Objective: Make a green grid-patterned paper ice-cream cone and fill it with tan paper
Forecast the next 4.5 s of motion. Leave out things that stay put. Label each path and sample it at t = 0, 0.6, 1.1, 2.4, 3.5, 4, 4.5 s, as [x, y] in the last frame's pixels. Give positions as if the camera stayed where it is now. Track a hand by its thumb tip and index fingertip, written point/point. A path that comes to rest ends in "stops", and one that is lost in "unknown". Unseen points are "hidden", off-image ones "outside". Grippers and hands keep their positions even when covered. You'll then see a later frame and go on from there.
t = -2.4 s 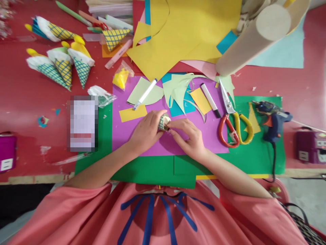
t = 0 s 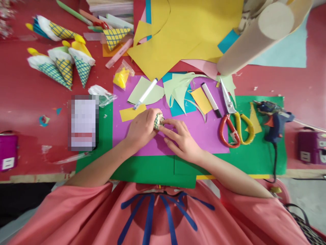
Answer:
left hand: [157, 122]/[160, 115] [156, 120]/[161, 114] [157, 123]/[159, 121] [158, 124]/[157, 123] [155, 122]/[158, 122] [158, 121]/[165, 111] [159, 122]/[159, 120]
right hand: [167, 138]/[156, 128] [168, 137]/[157, 124] [166, 143]/[155, 132] [165, 140]/[157, 135] [165, 145]/[154, 133] [168, 137]/[156, 127] [168, 137]/[158, 129]

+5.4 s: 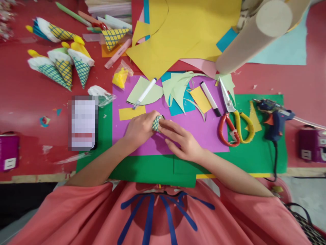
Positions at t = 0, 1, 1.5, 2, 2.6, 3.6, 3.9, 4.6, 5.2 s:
green grid-patterned paper cone: [157, 123] [159, 120] [160, 123] [162, 123] [157, 123] [157, 122] [158, 120] [159, 120] [164, 126]
left hand: [156, 122]/[157, 121] [158, 124]/[160, 113] [160, 122]/[162, 116] [160, 124]/[164, 117] [159, 122]/[159, 116] [158, 124]/[161, 114] [159, 123]/[164, 113] [156, 124]/[161, 113] [162, 125]/[168, 117]
right hand: [168, 142]/[157, 130] [169, 134]/[160, 125] [168, 136]/[158, 125] [168, 136]/[159, 124] [167, 137]/[156, 127] [167, 137]/[155, 127] [170, 132]/[159, 123] [172, 135]/[160, 128] [171, 131]/[167, 131]

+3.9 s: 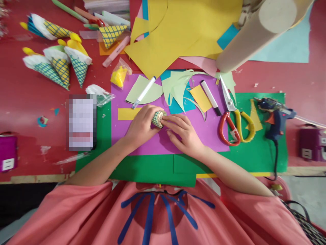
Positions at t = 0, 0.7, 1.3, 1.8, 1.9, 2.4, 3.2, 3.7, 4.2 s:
green grid-patterned paper cone: [158, 119] [159, 119] [163, 126] [164, 130] [164, 131] [163, 130] [166, 120] [167, 120] [165, 124]
left hand: [159, 122]/[163, 112] [155, 124]/[161, 112] [161, 125]/[167, 116] [162, 125]/[168, 122] [162, 125]/[169, 123] [162, 128]/[170, 118] [172, 135]/[166, 104] [163, 128]/[168, 125] [163, 131]/[162, 130]
right hand: [170, 132]/[159, 123] [171, 135]/[160, 128] [171, 130]/[166, 130] [164, 135]/[165, 131] [164, 135]/[166, 133] [166, 133]/[162, 131] [167, 131]/[170, 116] [166, 134]/[165, 117] [166, 137]/[161, 120]

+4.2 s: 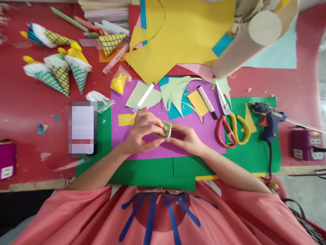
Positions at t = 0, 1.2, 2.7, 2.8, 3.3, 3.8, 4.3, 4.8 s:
green grid-patterned paper cone: [165, 130] [162, 109] [136, 93] [132, 89] [127, 85] stops
yellow paper sheet with curved cutout: [162, 56] [162, 56] [164, 50] [165, 41] [177, 131] [166, 140] [166, 131] [166, 123]
left hand: [163, 136]/[162, 135] [157, 121]/[162, 119] [133, 110]/[136, 105] [132, 108]/[135, 102] [147, 141]/[148, 127] [142, 152]/[152, 148] [143, 128]/[141, 125] [141, 118]/[137, 120]
right hand: [166, 142]/[160, 125] [175, 125]/[172, 116] [183, 65]/[172, 58] [197, 62]/[180, 51] [176, 157]/[172, 155] [184, 158]/[179, 150] [192, 135]/[191, 125] [178, 142]/[169, 131]

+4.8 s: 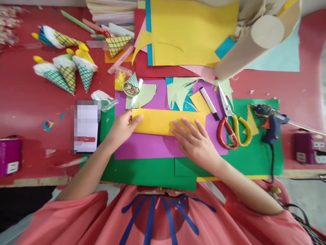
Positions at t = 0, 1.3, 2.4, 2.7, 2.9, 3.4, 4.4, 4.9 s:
left hand: [144, 118]/[140, 119] [166, 151]/[166, 133] [167, 151]/[166, 131] [167, 151]/[166, 132] [167, 151]/[166, 132] [166, 152]/[168, 133] [166, 153]/[165, 138] [153, 155]/[150, 137]
right hand: [180, 142]/[171, 131] [174, 143]/[168, 131] [173, 142]/[168, 130] [174, 144]/[169, 134] [175, 150]/[168, 140] [174, 151]/[168, 140] [195, 149]/[192, 139] [201, 149]/[198, 140]

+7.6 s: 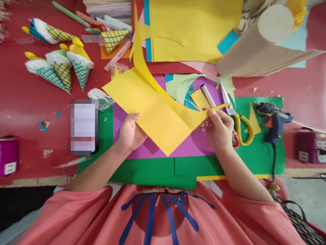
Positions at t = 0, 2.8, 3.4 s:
yellow paper sheet with curved cutout: [154, 112] [133, 110] [134, 111]
scissors with red and yellow handles: [233, 118] [209, 152] [210, 153]
left hand: [141, 112]/[153, 104] [117, 113]/[118, 93] [117, 113]/[121, 96]
right hand: [208, 111]/[201, 112] [228, 186]/[212, 149] [217, 173]/[199, 150]

